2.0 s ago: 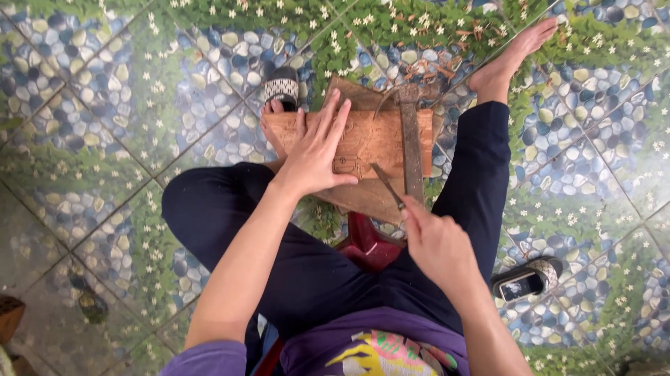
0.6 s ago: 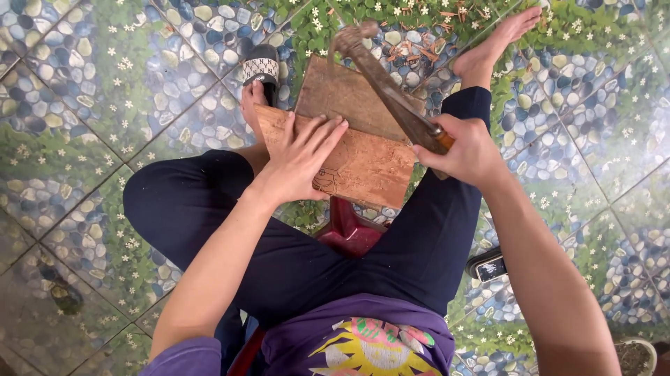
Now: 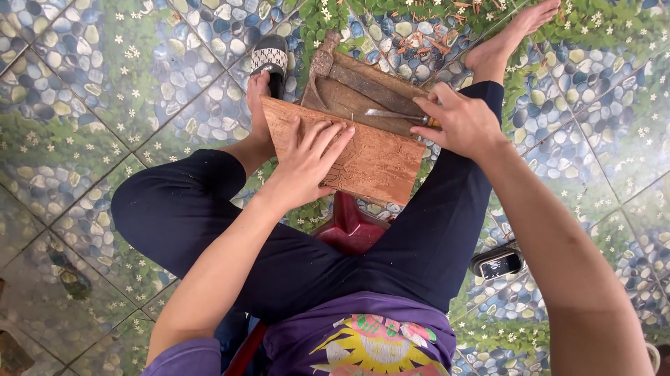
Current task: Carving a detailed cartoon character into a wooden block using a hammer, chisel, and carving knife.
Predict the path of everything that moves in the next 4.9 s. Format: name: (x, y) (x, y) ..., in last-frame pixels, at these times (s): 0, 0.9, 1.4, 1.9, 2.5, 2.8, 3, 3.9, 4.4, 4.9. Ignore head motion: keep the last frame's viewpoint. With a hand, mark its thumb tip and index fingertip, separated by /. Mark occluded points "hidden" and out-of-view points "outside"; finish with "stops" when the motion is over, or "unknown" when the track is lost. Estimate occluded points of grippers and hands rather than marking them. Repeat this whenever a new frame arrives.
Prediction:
chisel with orange wooden handle: (417, 119) (422, 188) (440, 174) (431, 178) (430, 179) (417, 196) (428, 183) (433, 181) (474, 171) (491, 187)
left hand: (330, 195)/(350, 129) (343, 192)/(349, 127) (338, 191)/(344, 131) stops
right hand: (416, 125)/(421, 104) (429, 204)/(430, 182) (436, 184)/(460, 190) (426, 190)/(449, 192) (424, 199)/(444, 204) (425, 202)/(443, 207) (424, 197)/(441, 205) (429, 188)/(446, 201) (477, 176)/(493, 212) (484, 181)/(504, 219)

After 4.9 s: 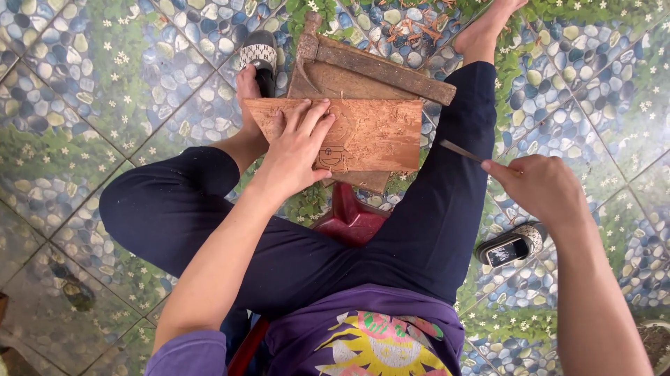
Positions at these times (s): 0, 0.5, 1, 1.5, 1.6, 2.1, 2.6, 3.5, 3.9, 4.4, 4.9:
chisel with orange wooden handle: (486, 164) (503, 146) (431, 154) (405, 172) (416, 157) (411, 155) (404, 141) (399, 146) (393, 164) (375, 157) (367, 189)
right hand: (478, 157)/(501, 197) (492, 154)/(511, 169) (435, 167)/(452, 172) (411, 176)/(422, 174) (415, 169)/(423, 170) (411, 166)/(422, 171) (405, 148)/(413, 152) (393, 159)/(407, 170) (399, 168)/(397, 197) (377, 173)/(377, 178) (373, 179)/(378, 199)

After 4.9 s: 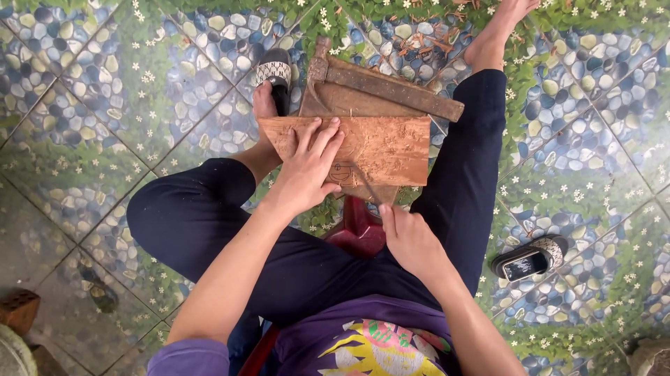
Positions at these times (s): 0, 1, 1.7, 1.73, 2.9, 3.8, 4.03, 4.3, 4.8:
reddish wooden board with cartoon carving: (351, 150) (353, 149) (334, 148) (334, 149) (341, 150) (348, 152) stops
chisel with orange wooden handle: (378, 202) (389, 192) (408, 160) (417, 160) (383, 174) (382, 190) (402, 184) (384, 188) (368, 195)
left hand: (336, 190)/(341, 135) (337, 190)/(340, 130) (251, 116)/(234, 115) (251, 117)/(251, 131) (283, 142)/(265, 116) (335, 175)/(292, 104) (326, 199)/(298, 105) (329, 199)/(291, 104) (328, 166)/(304, 134)
right hand: (383, 192)/(389, 211) (399, 191)/(402, 217) (392, 179)/(391, 194) (401, 174)/(398, 189) (387, 194)/(380, 205) (369, 210)/(373, 222) (387, 203)/(383, 212) (372, 206)/(374, 219) (363, 213)/(367, 228)

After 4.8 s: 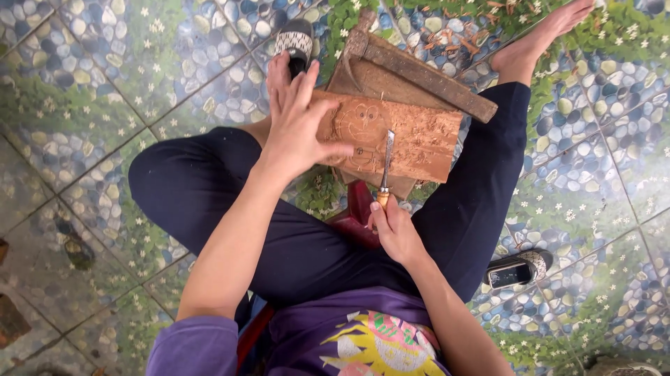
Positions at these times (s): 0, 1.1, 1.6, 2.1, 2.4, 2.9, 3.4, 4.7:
reddish wooden board with cartoon carving: (375, 136) (371, 138) (371, 139) (371, 146) (381, 152) (389, 144) (384, 138) (387, 137)
chisel with orange wooden handle: (384, 184) (390, 189) (391, 191) (434, 198) (501, 170) (519, 189) (509, 179) (423, 181)
left hand: (351, 148)/(333, 110) (278, 82)/(281, 93) (331, 121)/(298, 77) (314, 140)/(297, 122) (319, 147)/(301, 126) (323, 133)/(310, 113) (357, 144)/(331, 103) (348, 136)/(339, 109)
right hand: (377, 202)/(378, 217) (377, 206)/(380, 216) (379, 208)/(384, 217) (418, 201)/(420, 203) (484, 172)/(474, 158) (498, 194)/(475, 195) (488, 185)/(469, 184) (426, 199)/(434, 179)

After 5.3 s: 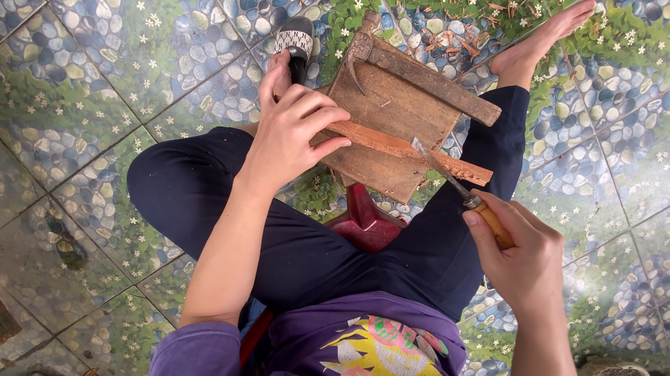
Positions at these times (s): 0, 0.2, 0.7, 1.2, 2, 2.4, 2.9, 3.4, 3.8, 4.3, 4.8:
reddish wooden board with cartoon carving: (392, 145) (393, 145) (391, 143) (397, 144) (387, 132) (381, 143) (372, 159) (371, 160) (370, 162) (369, 162) (361, 165)
chisel with orange wooden handle: (465, 193) (434, 199) (414, 194) (442, 191) (420, 190) (502, 187) (472, 225) (469, 233) (479, 229) (465, 231) (459, 237)
left hand: (353, 139)/(344, 117) (354, 139)/(346, 117) (353, 135)/(346, 116) (360, 142)/(346, 117) (381, 137)/(372, 117) (371, 151)/(362, 135) (350, 186)/(369, 141) (349, 187)/(369, 136) (352, 188)/(367, 132) (357, 200)/(365, 121) (281, 85)/(280, 75)
right hand: (471, 215)/(474, 196) (447, 216)/(440, 213) (427, 207)/(404, 222) (426, 210)/(425, 203) (401, 192)/(408, 158) (471, 180)/(484, 151) (450, 215)/(447, 204) (449, 221)/(451, 205) (456, 219)/(463, 200) (442, 221)/(453, 204) (438, 223)/(453, 209)

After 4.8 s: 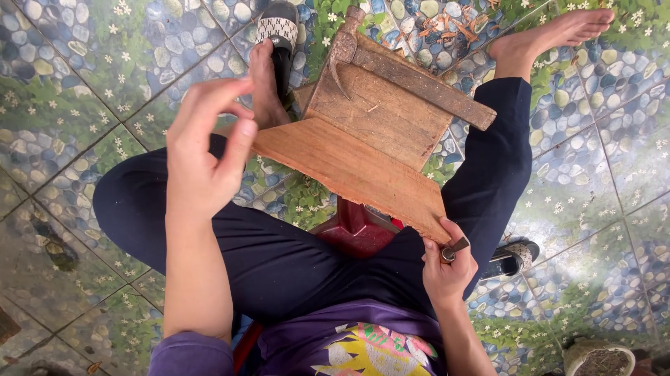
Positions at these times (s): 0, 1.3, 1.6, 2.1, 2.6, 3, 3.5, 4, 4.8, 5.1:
reddish wooden board with cartoon carving: (350, 175) (347, 184) (348, 185) (347, 184) (366, 171) (372, 150) (377, 152) (366, 152) stops
chisel with orange wooden handle: (451, 252) (430, 267) (430, 268) (433, 267) (471, 191) (473, 159) (478, 183) (437, 172) (490, 192) (451, 213)
left hand: (251, 121)/(251, 108) (278, 183)/(277, 129) (277, 185)/(278, 129) (280, 183)/(279, 131) (315, 140)/(283, 94) (306, 116)/(288, 73) (344, 140)/(329, 97) (348, 199)/(376, 140) stops
right hand: (430, 237)/(445, 223) (401, 258)/(421, 243) (403, 255)/(420, 242) (406, 251)/(425, 237) (450, 189)/(448, 196) (460, 156)/(454, 159) (456, 191)/(448, 190) (436, 186)/(439, 162) (481, 202)/(478, 191) (427, 224)/(422, 229)

